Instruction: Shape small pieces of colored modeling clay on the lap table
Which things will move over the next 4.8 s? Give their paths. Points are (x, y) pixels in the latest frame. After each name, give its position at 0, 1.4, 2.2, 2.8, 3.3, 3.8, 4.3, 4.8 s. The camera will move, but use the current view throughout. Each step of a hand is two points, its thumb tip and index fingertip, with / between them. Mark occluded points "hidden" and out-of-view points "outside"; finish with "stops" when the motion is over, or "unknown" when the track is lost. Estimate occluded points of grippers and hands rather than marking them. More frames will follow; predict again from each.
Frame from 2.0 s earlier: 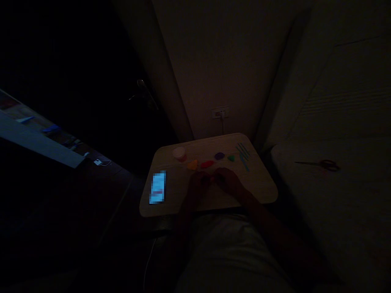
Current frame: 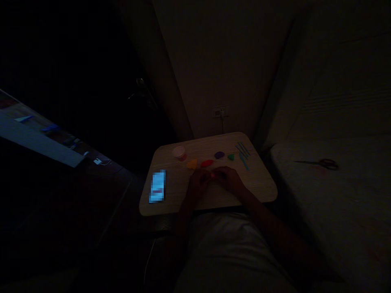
right hand: (213, 176)/(212, 173) (213, 178)/(212, 176) (213, 178)/(213, 177) (213, 178)/(213, 176) (219, 168)/(214, 165) (214, 175)/(214, 172) (215, 178)/(214, 176) (216, 176)/(213, 176)

